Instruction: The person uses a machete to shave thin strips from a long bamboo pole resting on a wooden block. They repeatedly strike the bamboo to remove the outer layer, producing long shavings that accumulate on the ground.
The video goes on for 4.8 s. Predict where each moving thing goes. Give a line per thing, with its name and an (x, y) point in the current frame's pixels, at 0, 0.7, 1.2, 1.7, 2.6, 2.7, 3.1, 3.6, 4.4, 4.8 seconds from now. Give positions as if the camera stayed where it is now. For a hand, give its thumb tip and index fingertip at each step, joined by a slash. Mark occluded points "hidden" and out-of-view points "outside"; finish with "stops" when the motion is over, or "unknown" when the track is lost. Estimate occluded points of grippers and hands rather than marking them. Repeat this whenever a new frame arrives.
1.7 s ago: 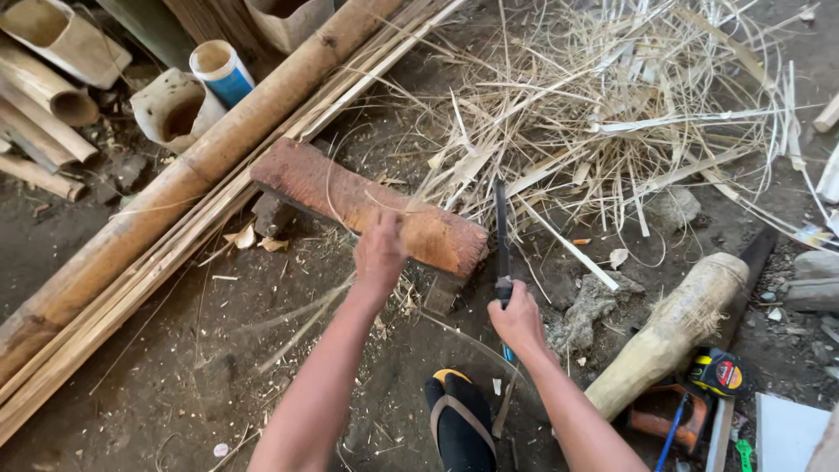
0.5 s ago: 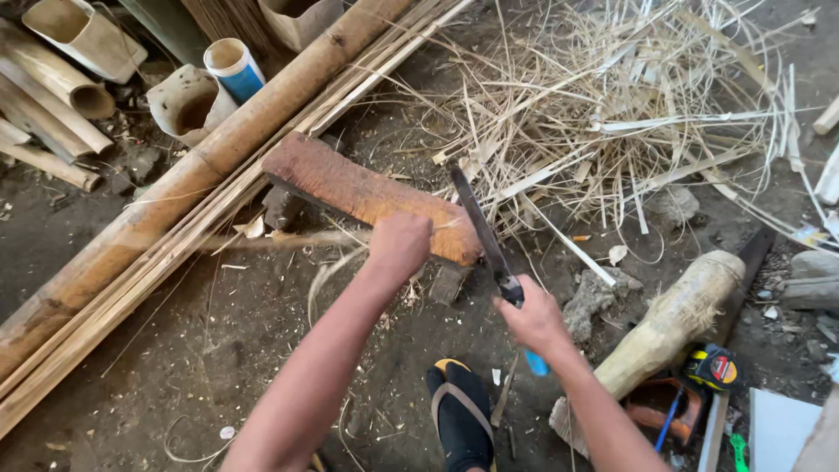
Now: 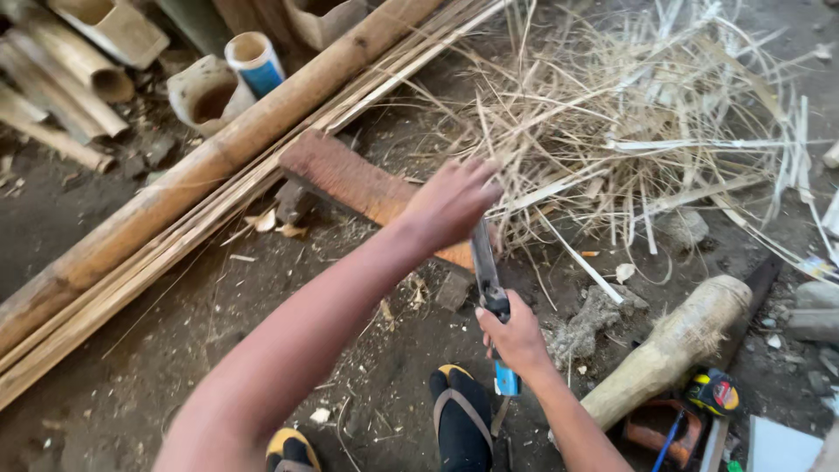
machete with blue handle: (492, 291) (295, 262) (295, 240) (443, 219) (441, 260) (420, 267) (372, 265) (310, 306) (328, 297) (330, 307)
long flat pale bamboo strip: hidden (202, 236) (214, 207) (366, 192) (417, 185) (417, 180) (394, 184) (380, 199) (375, 215) (373, 218)
left hand: (476, 201)/(490, 188) (202, 266)/(183, 246) (151, 230)/(157, 242) (343, 207)/(315, 176) (267, 354)/(241, 340) (272, 339)/(260, 330) (264, 323)/(253, 319) (384, 210)/(365, 194) (395, 210)/(369, 219) (393, 218)/(366, 223)
right hand: (479, 310)/(485, 309) (307, 293)/(315, 288) (307, 281)/(315, 274) (434, 258)/(441, 254) (436, 293)/(440, 291) (418, 294)/(423, 295) (380, 283)/(386, 282) (327, 326)/(332, 323) (353, 349)/(352, 327) (355, 342)/(359, 314)

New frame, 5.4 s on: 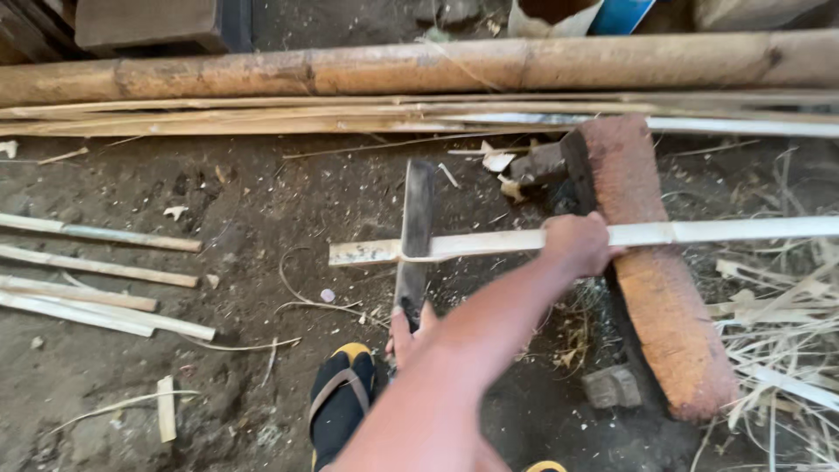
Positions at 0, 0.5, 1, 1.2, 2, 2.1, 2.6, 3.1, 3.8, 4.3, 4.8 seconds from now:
machete with blue handle: (412, 278) (431, 271) (474, 268) (507, 260) (470, 266) (514, 249) (413, 268) (484, 257) (437, 273) (524, 262) (515, 261)
long flat pale bamboo strip: (583, 236) (572, 232) (577, 227) (589, 224) (585, 226) (585, 222) (582, 225) (569, 220) (569, 222) (587, 224) (581, 225)
left hand: (619, 248)/(575, 236) (623, 246)/(583, 236) (607, 242)/(586, 233) (607, 240)/(599, 236) (609, 246)/(590, 243) (604, 244)/(587, 237) (606, 248)/(594, 241) (604, 242)/(584, 235) (621, 239)/(601, 230) (607, 232)/(610, 235) (606, 229)/(608, 233)
right hand: (412, 316)/(432, 305) (356, 324)/(376, 315) (456, 321)/(464, 301) (500, 304)/(513, 286) (464, 306)/(473, 293) (464, 298)/(471, 291) (408, 300)/(416, 297) (391, 291)/(397, 294) (421, 313)/(427, 317) (513, 316)/(538, 293) (463, 315)/(471, 310)

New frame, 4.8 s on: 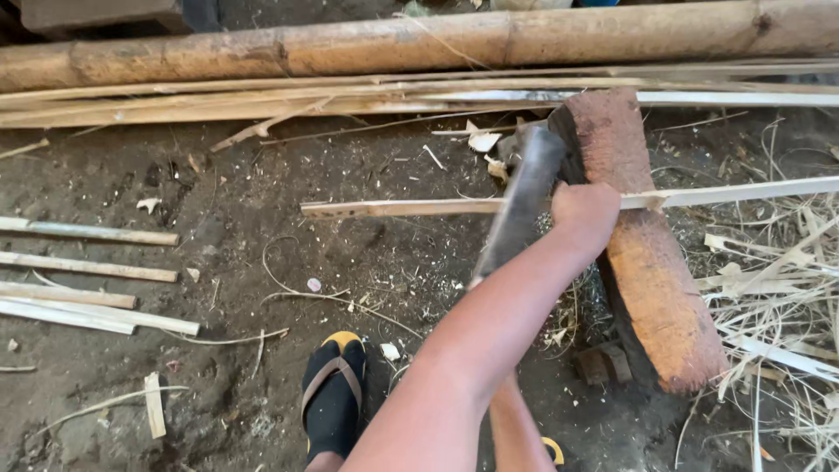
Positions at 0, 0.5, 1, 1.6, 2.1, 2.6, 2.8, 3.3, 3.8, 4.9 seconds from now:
machete with blue handle: (505, 243) (309, 275) (509, 257) (454, 266) (324, 272) (487, 259) (522, 242) (478, 252) (406, 269) (362, 254)
long flat pale bamboo strip: (570, 203) (563, 203) (575, 207) (566, 208) (571, 206) (570, 201) (567, 199) (560, 198) (548, 198) (549, 190)
left hand: (595, 207)/(597, 210) (596, 209)/(599, 213) (607, 207)/(603, 203) (600, 209)/(598, 207) (601, 203)/(601, 204) (597, 193)/(594, 171) (607, 200)/(601, 201) (595, 207)/(592, 205) (602, 208)/(596, 198) (606, 206)/(593, 190)
right hand: (454, 298)/(462, 293) (328, 311)/(338, 309) (483, 304)/(485, 303) (422, 287)/(422, 290) (331, 301)/(344, 296) (496, 306)/(505, 296) (509, 313)/(525, 293) (454, 301)/(463, 297) (406, 312)/(408, 311) (361, 288)/(366, 293)

